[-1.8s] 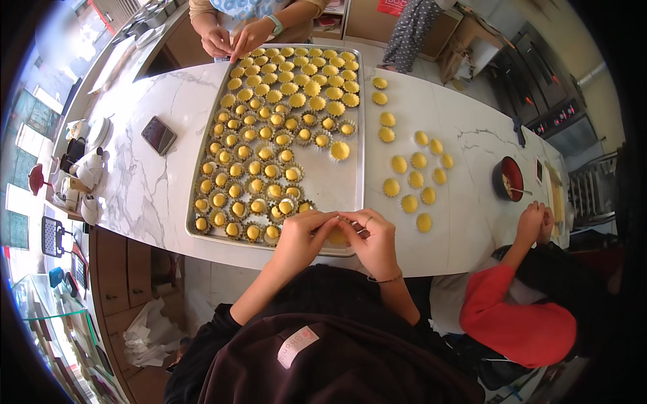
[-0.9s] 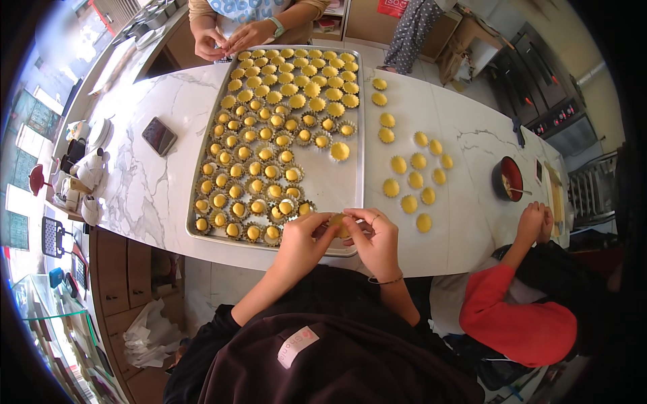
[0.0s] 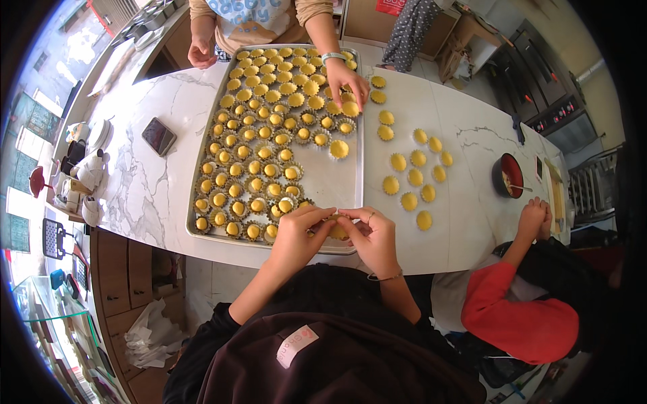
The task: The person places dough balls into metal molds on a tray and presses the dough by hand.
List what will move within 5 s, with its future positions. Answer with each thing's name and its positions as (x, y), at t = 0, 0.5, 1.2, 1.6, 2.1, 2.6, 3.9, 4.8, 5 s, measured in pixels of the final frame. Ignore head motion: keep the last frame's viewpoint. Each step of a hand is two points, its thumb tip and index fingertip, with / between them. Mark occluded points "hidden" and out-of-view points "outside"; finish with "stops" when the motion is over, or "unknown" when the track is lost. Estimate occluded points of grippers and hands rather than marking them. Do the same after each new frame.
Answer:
fluted metal tart mold with dough: (338, 228) (338, 224) (337, 227) (337, 219) (355, 216) (395, 217) stops
fluted metal tart mold with dough: hidden hidden hidden hidden hidden (311, 237) (316, 238) (325, 223) (326, 225)
left hand: (331, 224)/(332, 207) (327, 219)/(331, 206) (329, 222)/(330, 212) (324, 206)/(329, 201) (339, 230)/(335, 198) (300, 209)/(292, 186) (310, 235)/(309, 220) (323, 230)/(321, 216) (322, 230)/(321, 218)
right hand: (342, 221)/(343, 210) (343, 217)/(342, 210) (340, 222)/(339, 211) (350, 213)/(341, 208) (366, 214)/(358, 206) (397, 225)/(401, 217) (311, 243)/(316, 227) (328, 226)/(326, 214) (326, 227)/(325, 216)

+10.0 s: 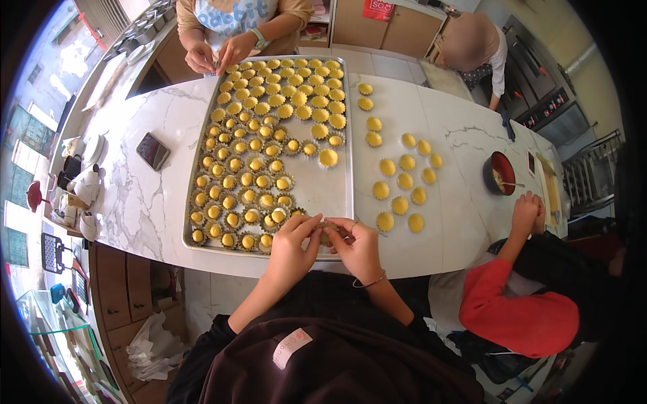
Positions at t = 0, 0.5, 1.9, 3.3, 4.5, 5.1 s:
fluted metal tart mold with dough: (325, 232) (313, 227) (308, 227) stops
left hand: (318, 232)/(320, 217) (306, 228)/(307, 212) (302, 226)/(306, 213) (301, 226)/(302, 212) stops
right hand: (326, 231)/(326, 219) (316, 226)/(316, 214) (313, 225)/(315, 216) (311, 225)/(312, 217) (308, 226)/(309, 217) (306, 227)/(305, 218)

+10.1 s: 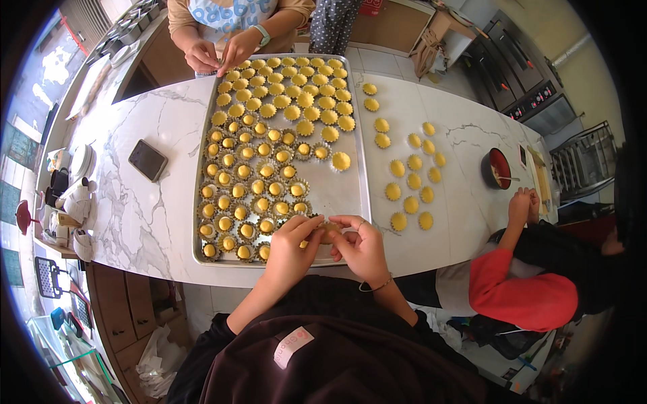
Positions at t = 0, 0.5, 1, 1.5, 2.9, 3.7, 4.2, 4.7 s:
right hand: (331, 233)/(329, 220) (330, 230)/(329, 220) (331, 231)/(331, 218) (329, 234)/(329, 217) (332, 229)/(331, 223) (345, 229)/(342, 218) (346, 229)/(345, 216) (341, 231)/(342, 212)

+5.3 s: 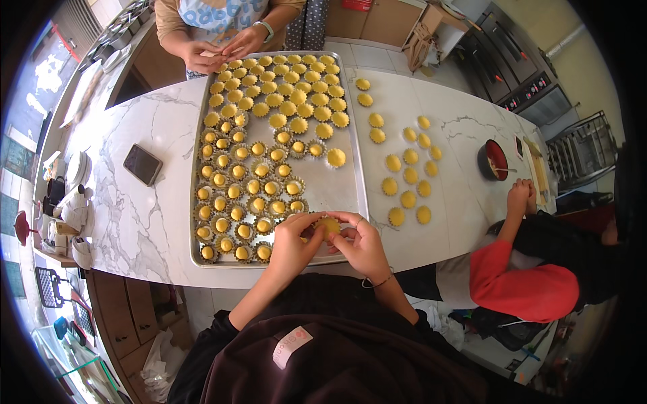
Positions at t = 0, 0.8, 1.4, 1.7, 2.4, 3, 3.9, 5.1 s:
fluted metal tart mold with dough: (329, 227) (330, 226) (329, 227) (328, 227) (326, 228) (327, 226) (327, 226) (372, 171)
left hand: (322, 229)/(323, 212) (320, 225)/(321, 212) (323, 226)/(322, 215) (321, 227)/(323, 215) (317, 226)/(322, 214) (319, 229)/(323, 212) (316, 228)/(319, 214) (307, 230)/(301, 205)
right hand: (330, 233)/(329, 214) (338, 218)/(326, 210) (331, 226)/(327, 210) (331, 226)/(327, 213) (329, 227)/(326, 219) (329, 228)/(331, 216) (338, 218)/(331, 215) (396, 175)/(397, 168)

